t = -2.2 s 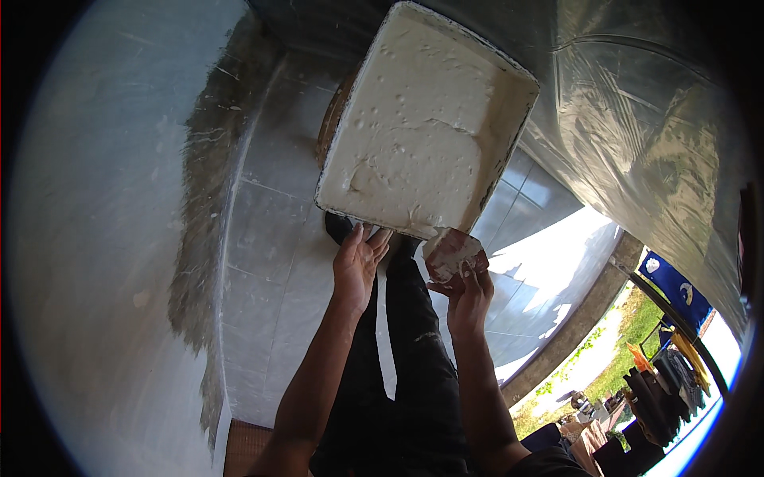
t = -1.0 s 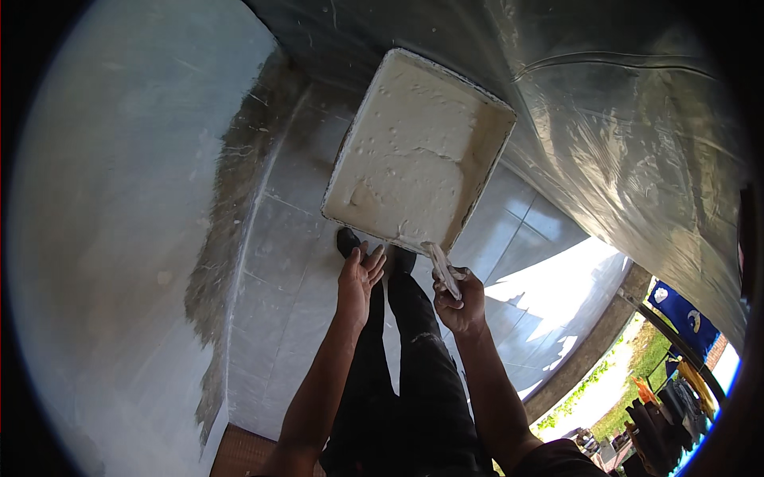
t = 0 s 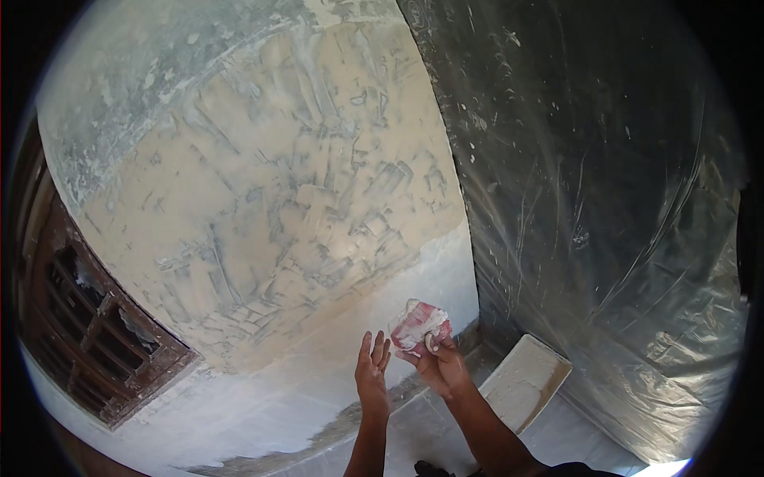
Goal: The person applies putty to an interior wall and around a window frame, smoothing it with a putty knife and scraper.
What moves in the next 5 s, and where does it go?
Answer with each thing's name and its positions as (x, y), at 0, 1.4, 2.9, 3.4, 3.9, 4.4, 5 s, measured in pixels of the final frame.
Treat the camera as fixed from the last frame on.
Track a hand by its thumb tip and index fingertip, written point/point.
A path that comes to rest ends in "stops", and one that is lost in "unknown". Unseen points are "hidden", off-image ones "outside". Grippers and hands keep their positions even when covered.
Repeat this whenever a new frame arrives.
red putty scraper: (420, 327) (106, 222) (105, 238) (118, 255) (134, 265) (148, 279) (121, 248)
left hand: (363, 354)/(368, 333) (127, 286)/(107, 268) (133, 289)/(122, 272) (134, 289)/(122, 272) (136, 290)/(124, 274) (139, 292)/(127, 276) unknown
right hand: (429, 341)/(422, 314) (122, 224)/(97, 225) (121, 250)/(98, 242) (134, 267)/(112, 262) (148, 276)/(128, 272) (158, 288)/(141, 281) (137, 263)/(116, 259)

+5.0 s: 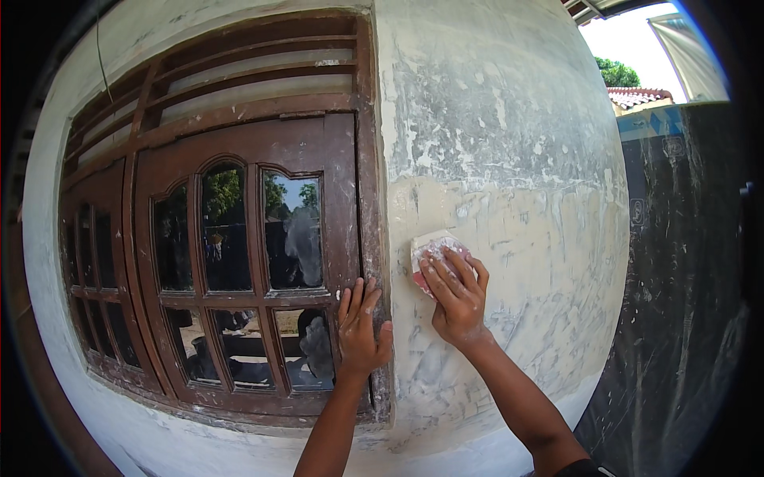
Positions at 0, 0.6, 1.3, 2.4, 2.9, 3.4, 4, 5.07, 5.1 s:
red putty scraper: (437, 260) (432, 272) (421, 219) (451, 308) (433, 310) (418, 255) (437, 220) (450, 242) (454, 220)
right hand: (442, 291)/(424, 266) (435, 302)/(420, 276) (426, 244)/(408, 211) (449, 335)/(437, 316) (433, 337)/(416, 316) (419, 282)/(399, 256) (446, 245)/(425, 216) (456, 277)/(442, 253) (460, 244)/(444, 216)

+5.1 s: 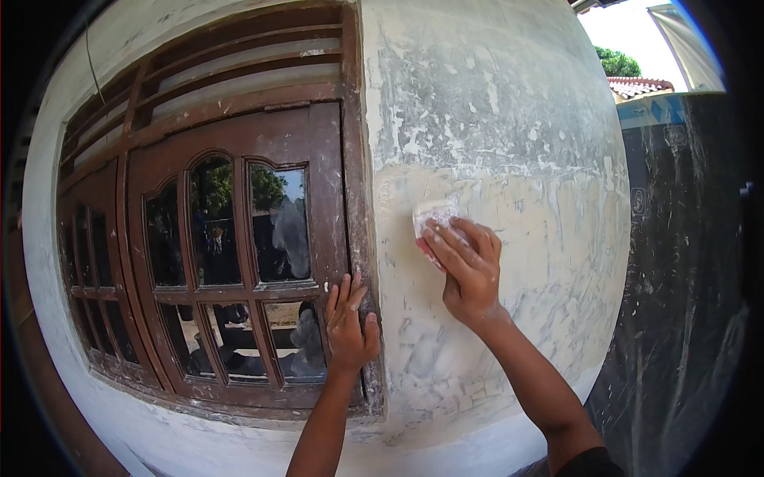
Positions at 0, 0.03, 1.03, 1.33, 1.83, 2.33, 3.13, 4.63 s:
red putty scraper: (441, 231) (444, 209) (439, 254) (445, 325) (435, 277) (448, 193) (425, 182) (463, 398)
right hand: (448, 268)/(432, 243) (451, 233)/(433, 204) (447, 281)/(425, 258) (449, 349)/(432, 333) (440, 303)/(422, 283) (457, 217)/(438, 185) (436, 208)/(412, 174) (475, 410)/(474, 386)

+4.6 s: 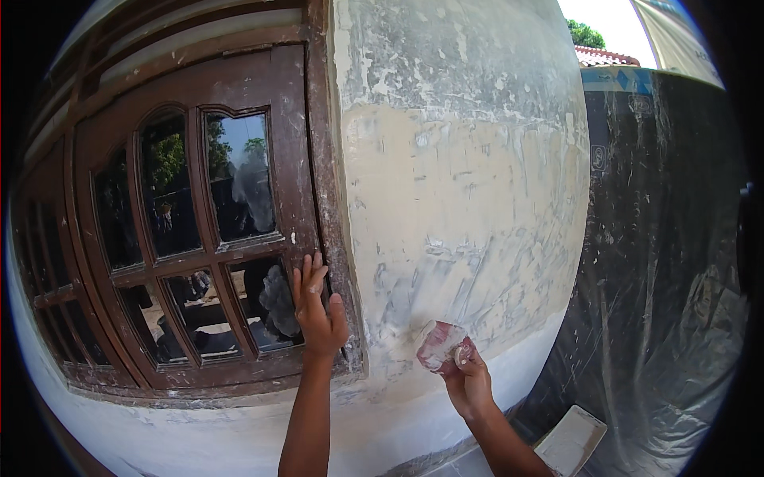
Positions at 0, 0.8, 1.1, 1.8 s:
red putty scraper: (442, 346) (574, 452) (586, 469) (557, 472)
left hand: (334, 293)/(324, 267) (535, 449)/(523, 443) (546, 476)/outside (540, 474)/outside
right hand: (456, 357)/(450, 332) (580, 455)/(576, 444) (593, 465)/(590, 464) (565, 471)/(559, 467)

